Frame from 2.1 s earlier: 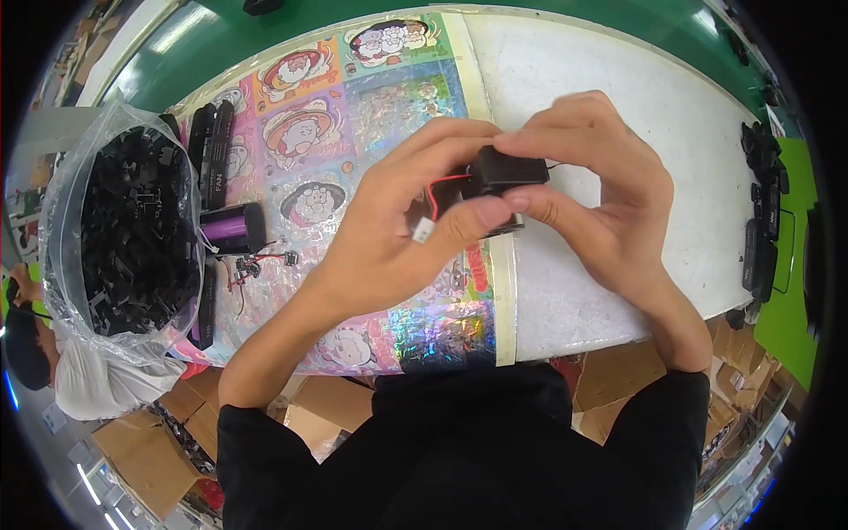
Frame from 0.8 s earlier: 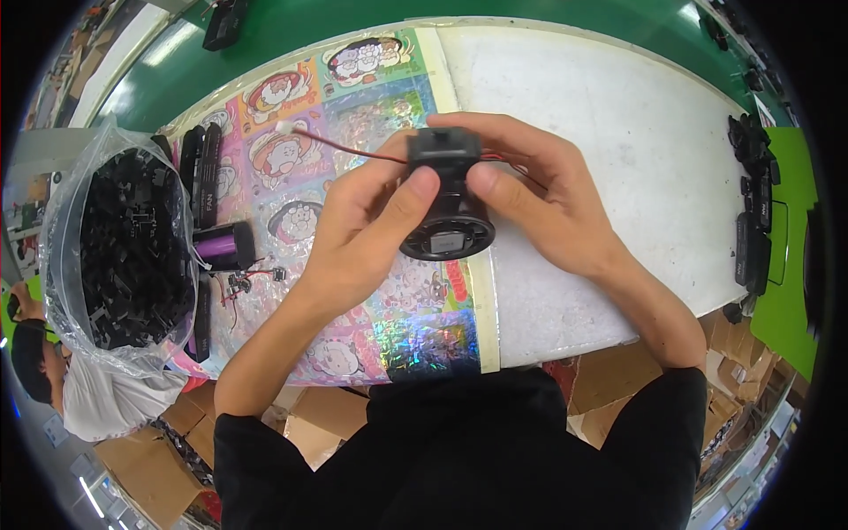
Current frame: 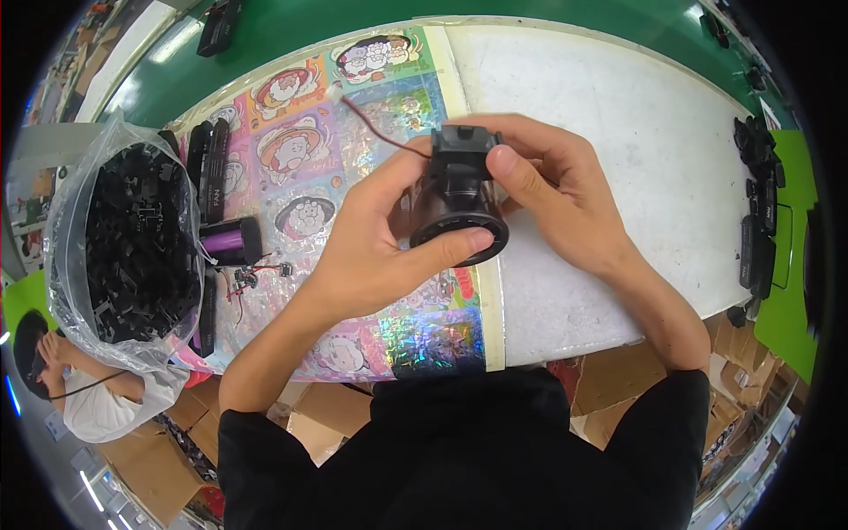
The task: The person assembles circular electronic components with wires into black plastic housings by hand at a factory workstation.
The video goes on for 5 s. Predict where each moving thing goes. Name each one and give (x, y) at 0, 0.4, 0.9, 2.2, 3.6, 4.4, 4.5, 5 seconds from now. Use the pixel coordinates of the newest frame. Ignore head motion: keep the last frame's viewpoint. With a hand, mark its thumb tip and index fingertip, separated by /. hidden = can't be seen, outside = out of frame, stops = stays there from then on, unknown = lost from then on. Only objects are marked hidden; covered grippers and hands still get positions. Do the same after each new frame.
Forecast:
round black fan head with wires: (458, 212) (477, 197) (556, 102) (672, 101) (570, 91) (546, 129) (543, 135) (536, 151)
long black plastic housing: hidden hidden hidden outside (402, 219) (421, 232) (419, 234) (431, 240)
left hand: (484, 244)/(478, 157) (451, 198)/(461, 132) (443, 230)/(453, 131) (459, 212)/(496, 209) (484, 213)/(507, 155) (507, 244)/(505, 192) (509, 231)/(507, 195) (496, 219)/(495, 218)
right hand: (480, 154)/(457, 140) (490, 140)/(468, 120) (508, 154)/(535, 58) (699, 4)/(713, 13) (595, 51)/(519, 43) (525, 115)/(501, 66) (514, 129)/(499, 68) (510, 152)/(509, 73)

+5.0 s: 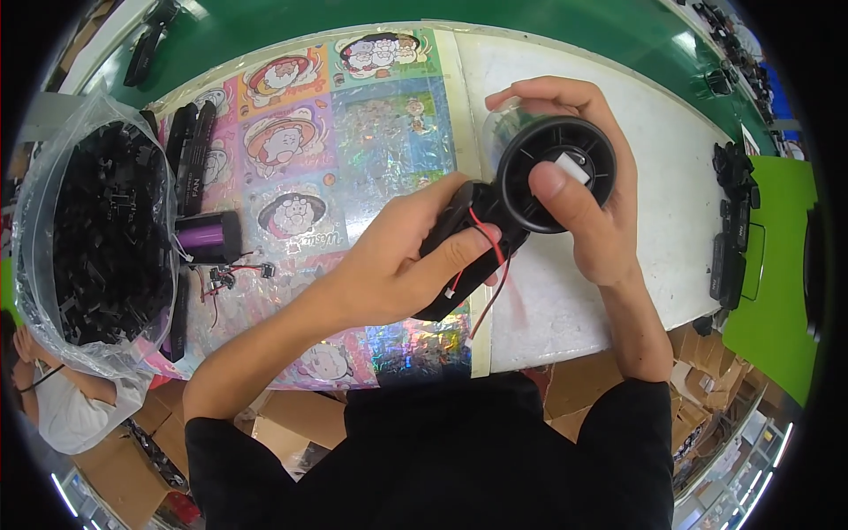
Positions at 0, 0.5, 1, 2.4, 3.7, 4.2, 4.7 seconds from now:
round black fan head with wires: (550, 170) (536, 154) (513, 132) (510, 107) outside stops
long black plastic housing: (462, 252) (453, 252) (435, 228) (439, 211) outside stops
round black fan head with wires: (721, 81) (721, 81) (721, 81) (721, 81) (705, 69) (593, 152) (463, 166)
left hand: (496, 230)/(489, 228) (490, 227)/(488, 206) (455, 180)/(456, 173) (446, 175)/(442, 156) (463, 188)/(473, 184) (490, 215)/(489, 151) (472, 186)/(464, 137)
right hand: (523, 167)/(528, 90) (499, 170)/(503, 86) (474, 194)/(512, 66) (467, 185)/(470, 134) (680, 47)/(705, 47) (566, 175)/(609, 89) (501, 201)/(499, 155)

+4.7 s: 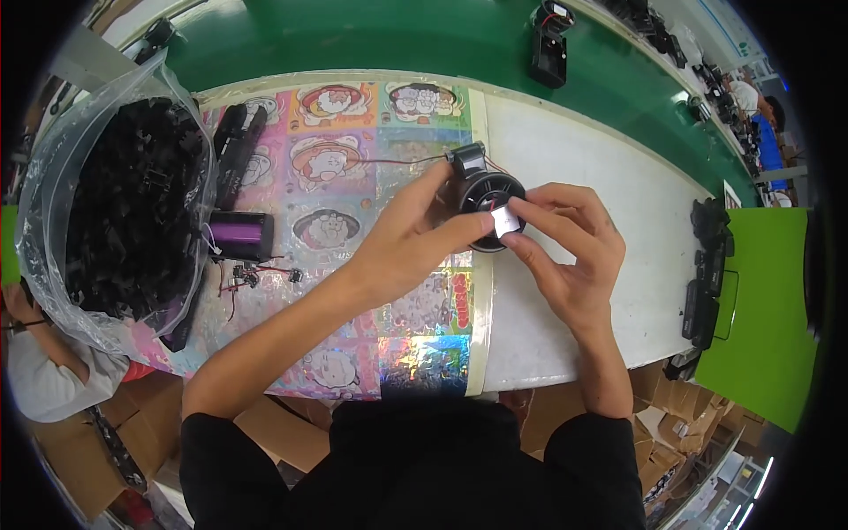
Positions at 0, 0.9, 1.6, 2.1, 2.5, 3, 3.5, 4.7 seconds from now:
round black fan head with wires: (489, 207) (471, 193) hidden hidden (388, 143) (430, 182) (451, 218) (554, 189)
small black plastic bracket: hidden hidden (127, 229) (119, 186) (547, 149) (564, 239) (537, 192) (533, 136)
left hand: (490, 224)/(485, 184) (502, 211)/(481, 194) (464, 144)/(479, 128) (464, 150)/(462, 140) (432, 121)/(446, 129) (450, 160)/(463, 143) (475, 227)/(475, 163) (474, 202)/(486, 160)
right hand: (508, 239)/(514, 201) (521, 225)/(511, 192) (126, 230)/(126, 201) (99, 175)/(111, 163) (619, 157)/(601, 118) (583, 248)/(593, 232) (553, 195)/(554, 159) (536, 212)/(585, 158)

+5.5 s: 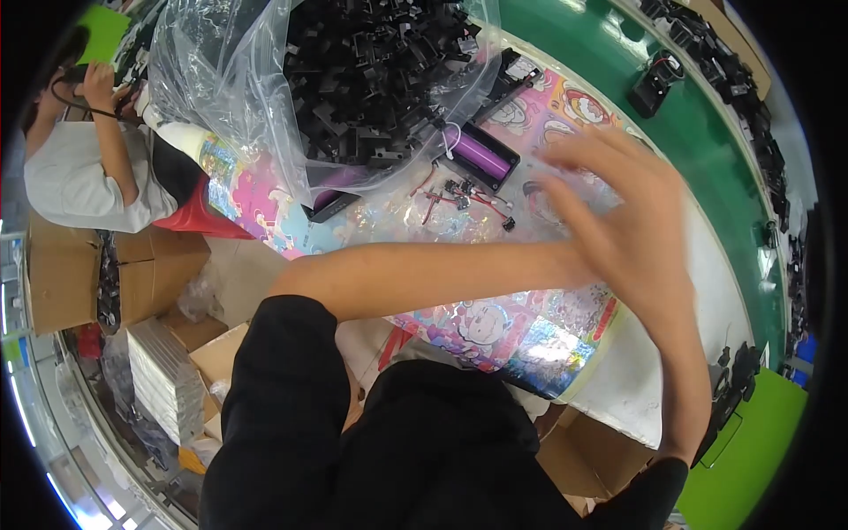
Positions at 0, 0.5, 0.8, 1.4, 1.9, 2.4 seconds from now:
small black plastic bracket: hidden (432, 118) (674, 202) (648, 241) hidden hidden
round black fan head with wires: (766, 235) (766, 235) (766, 235) (766, 235) (766, 235) (766, 148)
left hand: (662, 251)/(666, 260) (661, 229)/(663, 244) (646, 163)/(666, 216) (643, 243)/(646, 231) (649, 254)/(652, 259) (653, 249)/(653, 264)
right hand: (566, 187)/(568, 158) (469, 114)/(461, 95) (688, 204)/(687, 184) (661, 249)/(660, 227) (775, 216)/(775, 227) (753, 178)/(771, 174)

